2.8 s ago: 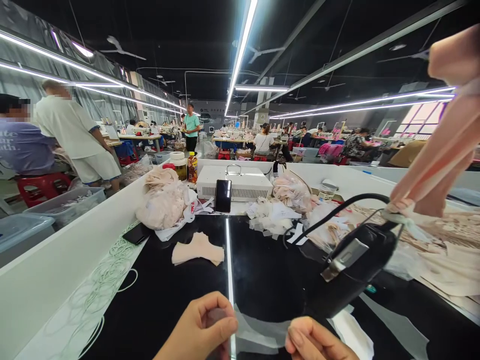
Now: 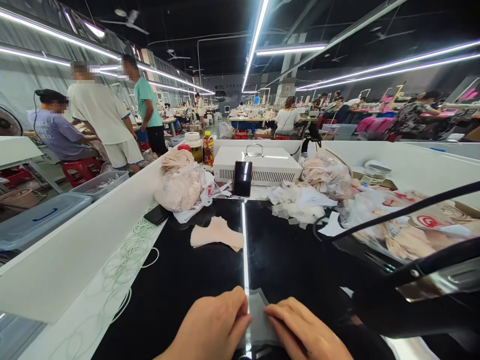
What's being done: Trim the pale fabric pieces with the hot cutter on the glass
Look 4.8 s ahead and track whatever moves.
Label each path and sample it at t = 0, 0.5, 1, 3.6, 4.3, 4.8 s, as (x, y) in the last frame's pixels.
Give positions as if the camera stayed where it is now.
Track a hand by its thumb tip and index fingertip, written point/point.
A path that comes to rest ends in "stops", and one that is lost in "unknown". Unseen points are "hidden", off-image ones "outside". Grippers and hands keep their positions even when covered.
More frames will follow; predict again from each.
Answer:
sheer pale fabric piece: (259, 318) (257, 321) (257, 321) (276, 330) (278, 336) (278, 337)
black handheld hot cutter: (427, 290) (427, 290) (427, 290) (371, 263) (333, 258) (330, 256)
left hand: (245, 315)/(241, 322) (244, 321)/(241, 328) (246, 320)/(241, 329) (282, 341)/(265, 333) outside/(267, 334) outside/(268, 336)

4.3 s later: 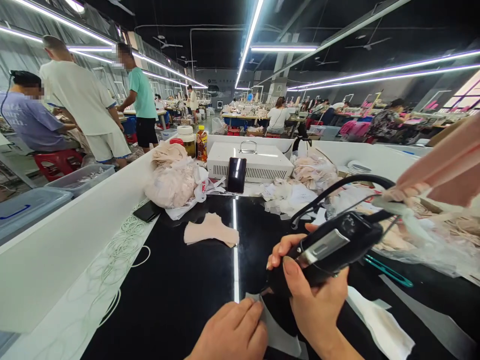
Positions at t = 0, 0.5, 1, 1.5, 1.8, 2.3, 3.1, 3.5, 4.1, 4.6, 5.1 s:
sheer pale fabric piece: (271, 328) (272, 328) (270, 328) (271, 329) (270, 330) (272, 327) (278, 334) (292, 343) (292, 346) (296, 349) (275, 340)
black handheld hot cutter: (326, 252) (322, 250) (316, 251) (316, 250) (310, 247) (361, 262) (417, 310) (410, 307) (408, 312) (404, 314) (403, 315)
left hand: outside/(261, 326) outside/(262, 328) (282, 358)/(261, 327) (271, 343)/(261, 326) (268, 339)/(263, 326) outside/(265, 327) (282, 357)/(274, 328) outside/(298, 331) (299, 354)/(293, 341) outside/(291, 345) outside/(292, 349)
right hand: (282, 251)/(309, 230) (282, 248)/(306, 230) (279, 250)/(299, 231) (278, 249)/(298, 231) (271, 247)/(290, 229) (311, 263)/(329, 241) (371, 311)/(387, 274) (370, 311)/(385, 275) (363, 310)/(382, 277) stops

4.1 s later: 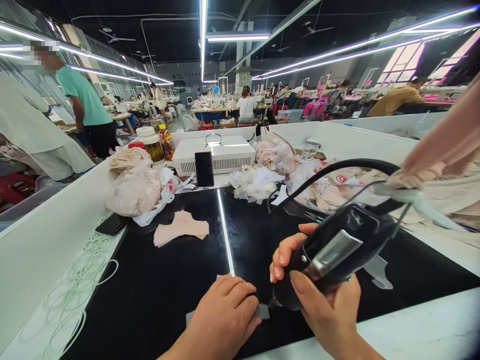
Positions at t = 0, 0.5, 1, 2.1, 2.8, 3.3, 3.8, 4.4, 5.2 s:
sheer pale fabric piece: (259, 311) (262, 313) (245, 311) (228, 303) (210, 315) (203, 318) (201, 320) (226, 307) (231, 304)
black handheld hot cutter: (337, 255) (336, 257) (335, 258) (307, 245) (216, 255) (209, 255) (214, 262) (264, 234) (255, 235)
left hand: (264, 316)/(261, 307) (266, 320)/(259, 311) (259, 324)/(260, 314) (196, 338)/(204, 305) (187, 324)/(194, 304) (176, 307)/(189, 300) (174, 306)/(190, 301) (180, 316)/(201, 319) (211, 350)/(223, 288)
right hand: (287, 263)/(301, 232) (285, 264)/(299, 233) (286, 265)/(299, 235) (254, 268)/(272, 237) (178, 272)/(197, 244) (180, 270)/(192, 248) (179, 279)/(190, 256) (229, 242)/(240, 224) (221, 245)/(235, 224)

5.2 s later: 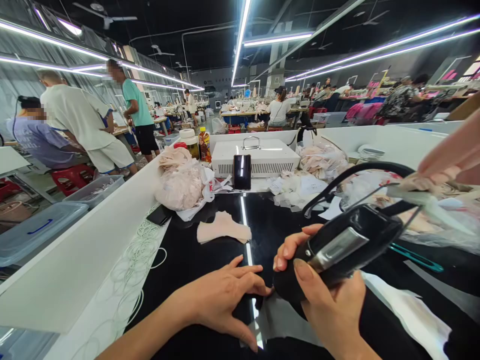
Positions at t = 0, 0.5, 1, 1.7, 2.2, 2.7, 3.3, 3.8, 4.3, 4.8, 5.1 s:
sheer pale fabric piece: (282, 320) (279, 321) (275, 327) (258, 335) (273, 313) (261, 301) (270, 316) (270, 318) stops
black handheld hot cutter: (339, 251) (339, 255) (340, 265) (325, 287) (381, 266) (381, 262) (355, 257) (367, 273) (392, 292) (411, 309) (415, 324)
left hand: outside/(270, 299) outside/(275, 299) outside/(277, 293) outside/(281, 292) (254, 333)/(252, 324) (239, 277)/(248, 274) outside/(280, 289) outside/(279, 287) outside/(280, 289) stops
right hand: (294, 256)/(304, 235) (291, 258)/(303, 241) (292, 275)/(300, 251) (271, 292)/(277, 270) (323, 265)/(332, 242) (320, 262)/(332, 241) (305, 257)/(319, 239) (314, 273)/(323, 248) (331, 295)/(331, 261) (347, 310)/(343, 274) (345, 320)/(342, 285)

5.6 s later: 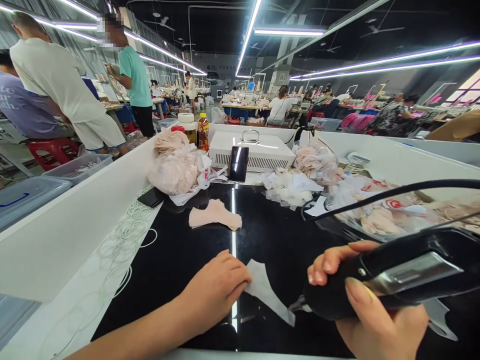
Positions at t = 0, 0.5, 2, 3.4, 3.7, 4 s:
sheer pale fabric piece: (260, 284) (264, 294) (262, 290) (268, 298) stops
black handheld hot cutter: (401, 274) (387, 276) (372, 287) (394, 269) (413, 270) (411, 265)
left hand: (247, 285)/(254, 289) (255, 314)/(264, 306) (256, 338)/(273, 305) (270, 356)/(277, 307) (269, 354)/(278, 308) (265, 354)/(277, 309)
right hand: (343, 270)/(352, 250) (323, 276)/(330, 252) (316, 284)/(318, 260) (333, 262)/(344, 248) (347, 259)/(363, 244) (352, 254)/(368, 242)

